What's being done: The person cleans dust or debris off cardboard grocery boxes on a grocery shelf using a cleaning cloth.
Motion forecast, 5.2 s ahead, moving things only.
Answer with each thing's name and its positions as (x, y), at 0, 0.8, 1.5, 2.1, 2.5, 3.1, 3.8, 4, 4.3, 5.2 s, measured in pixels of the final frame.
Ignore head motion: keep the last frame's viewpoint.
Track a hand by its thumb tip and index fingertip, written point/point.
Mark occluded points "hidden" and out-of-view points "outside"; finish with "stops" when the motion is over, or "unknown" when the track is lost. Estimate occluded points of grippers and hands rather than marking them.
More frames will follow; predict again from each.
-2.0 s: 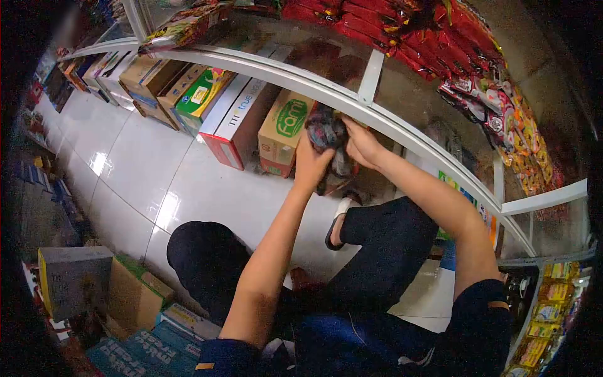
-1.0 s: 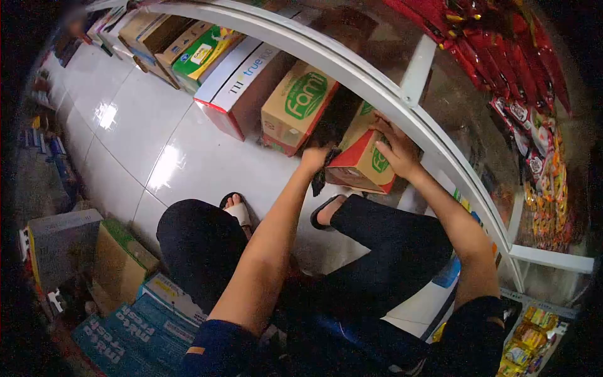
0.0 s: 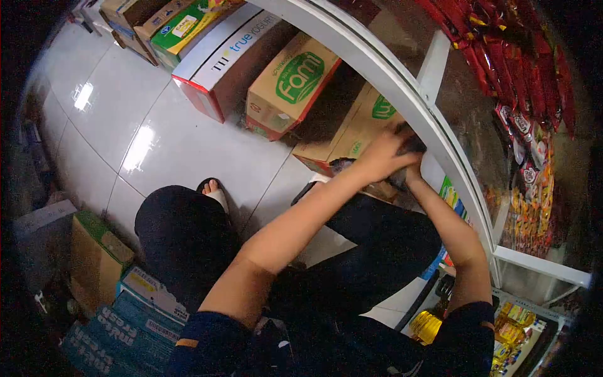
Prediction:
dark grey patterned cleaning cloth: (405, 154) (410, 156) (382, 118) (353, 126) (347, 126) (388, 128) (395, 133) (315, 129) (367, 131) (371, 109)
brown and red Fami cardboard box: (358, 137) (355, 140) (365, 148) (377, 140) (379, 142) (372, 149) (364, 142) (368, 139) (370, 139) (362, 142)
left hand: (409, 154)/(408, 124) (416, 136)/(416, 115) (388, 98)/(387, 85) (359, 114)/(351, 95) (352, 113)/(343, 95) (389, 125)/(383, 100) (399, 131)/(396, 103) (337, 119)/(329, 101) (374, 131)/(367, 104) (380, 110)/(378, 87)
right hand: (398, 138)/(401, 130) (401, 142)/(402, 138) (393, 125)/(400, 117) (411, 133)/(417, 121) (404, 141)/(408, 132) (407, 140)/(408, 132) (404, 131)/(409, 120) (398, 131)/(408, 122) (403, 128)/(409, 118) (397, 118)/(405, 109)

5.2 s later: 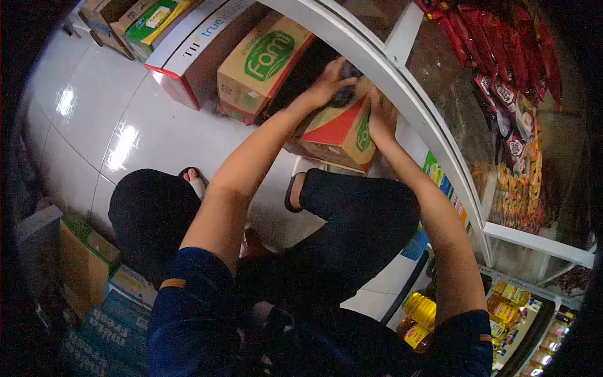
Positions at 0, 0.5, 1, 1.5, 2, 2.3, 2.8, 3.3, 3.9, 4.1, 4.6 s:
dark grey patterned cleaning cloth: (345, 85) (361, 95) (297, 94) (328, 80) (366, 116) (316, 113) (294, 128) (329, 131) (316, 151) (330, 153) (292, 121)
brown and red Fami cardboard box: (339, 121) (349, 123) (346, 119) (352, 121) (349, 128) (349, 121) (342, 117) (343, 114) (337, 115) (335, 113) (318, 100)
left hand: (354, 85)/(352, 63) (371, 79)/(372, 64) (319, 77)/(310, 60) (342, 71)/(338, 56) (378, 102)/(379, 82) (324, 99)/(320, 80) (298, 111)/(294, 98) (325, 130)/(330, 107) (315, 149)/(301, 148) (337, 152)/(314, 149) (305, 122)/(284, 118)
right hand: (372, 92)/(381, 83) (381, 104)/(386, 100) (385, 116)/(390, 107) (386, 120)/(391, 111) (395, 113)/(389, 110) (391, 114)/(391, 109) (382, 107)/(390, 99) (382, 100)/(392, 90) (376, 95)/(390, 83) (373, 92)/(388, 79) (326, 63)/(345, 47)

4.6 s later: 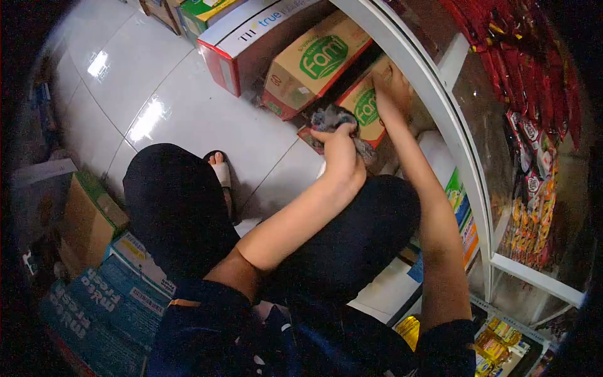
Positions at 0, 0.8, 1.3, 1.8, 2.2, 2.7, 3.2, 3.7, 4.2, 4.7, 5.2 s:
dark grey patterned cleaning cloth: (335, 123) (307, 110) (123, 57) (65, 268) hidden hidden hidden hidden outside hidden outside
brown and red Fami cardboard box: (361, 108) (358, 121) (358, 121) (358, 121) hidden hidden hidden hidden hidden hidden hidden
left hand: (349, 126)/(327, 119) (296, 112)/(275, 90) (158, 107)/(118, 75) (98, 333)/(50, 284) unknown
right hand: (375, 75)/(394, 63) (365, 77)/(367, 70) (350, 95)/(345, 79) (87, 277)/(53, 225) unknown

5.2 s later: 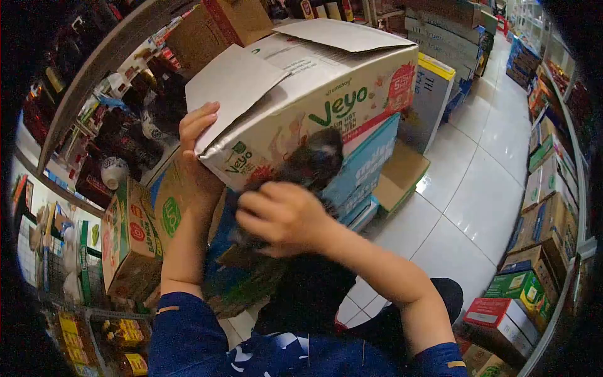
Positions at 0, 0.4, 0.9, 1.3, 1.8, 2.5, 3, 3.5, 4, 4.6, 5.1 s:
dark grey patterned cleaning cloth: (306, 172) (333, 172) (311, 224) (362, 177) (398, 149) (386, 116) (352, 134) (347, 142) (330, 181) (346, 172) (394, 143)
left hand: (186, 152)/(214, 116) (197, 163)/(208, 120) (210, 166)/(202, 125) (312, 235)/(324, 220) (314, 226)/(331, 207) (295, 255)/(277, 250) (283, 261)/(257, 252) (284, 257)/(259, 246) (275, 261)/(260, 234) (289, 261)/(277, 233) (293, 260)/(285, 223)
right hand: (271, 238)/(254, 213) (329, 195)/(328, 163) (297, 249)/(284, 250) (346, 183)/(358, 169) (388, 143)/(405, 133) (368, 124)/(387, 107) (337, 153)/(342, 125) (315, 187)/(306, 164) (280, 233)/(285, 211) (331, 182)/(348, 167) (386, 138)/(406, 130)

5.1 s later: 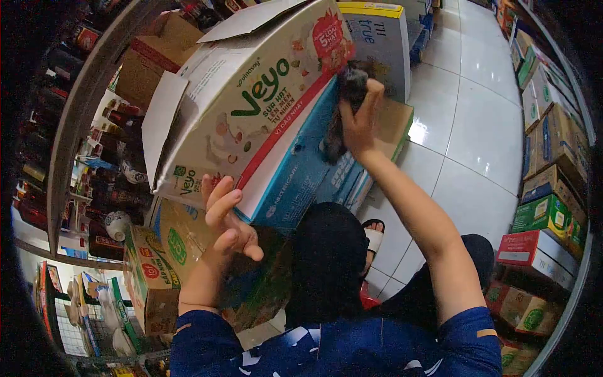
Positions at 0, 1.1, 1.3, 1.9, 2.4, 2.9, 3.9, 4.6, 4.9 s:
dark grey patterned cleaning cloth: (348, 102) (324, 151) (305, 197) (333, 172) (360, 154) (330, 207) (155, 270) (177, 189) (171, 180)
left hand: (263, 260)/(227, 230) (261, 267)/(236, 236) (263, 268)/(234, 237) (263, 267)/(242, 232) (269, 254)/(257, 218) (265, 267)/(256, 215) (186, 260)/(124, 259) (175, 185)/(164, 180) (169, 176)/(161, 174)
right hand: (338, 100)/(356, 83) (327, 167)/(326, 154) (313, 217)/(305, 221) (341, 182)/(338, 180) (357, 153)/(365, 132) (328, 228)/(318, 226) (216, 314)/(160, 269) unknown

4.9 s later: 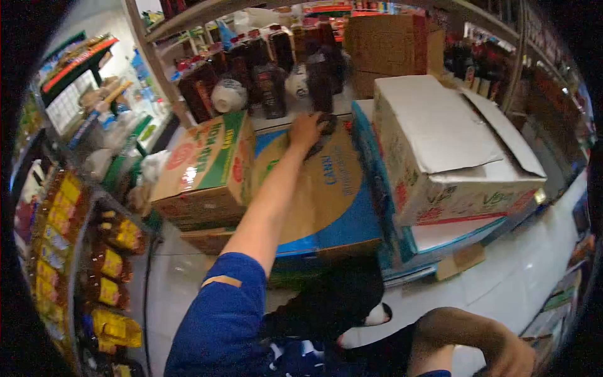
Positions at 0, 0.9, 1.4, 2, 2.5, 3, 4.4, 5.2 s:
dark grey patterned cleaning cloth: (322, 127) (340, 127) (348, 184) (300, 187) (280, 131) (303, 170) (327, 212) (312, 257)
left hand: (326, 123)/(319, 113) (339, 129)/(338, 118) (349, 190)/(354, 173) (304, 187)/(300, 169) (288, 128)/(275, 118) (302, 168)/(291, 155) (353, 191)/(355, 173) (322, 272)/(339, 270)
right hand: outside (362, 249)/(369, 235) (363, 245)/(369, 239) (360, 245)/(358, 241) (347, 246)/(360, 239) (352, 243)/(359, 237) (354, 228)/(359, 218) (353, 253)/(371, 249)

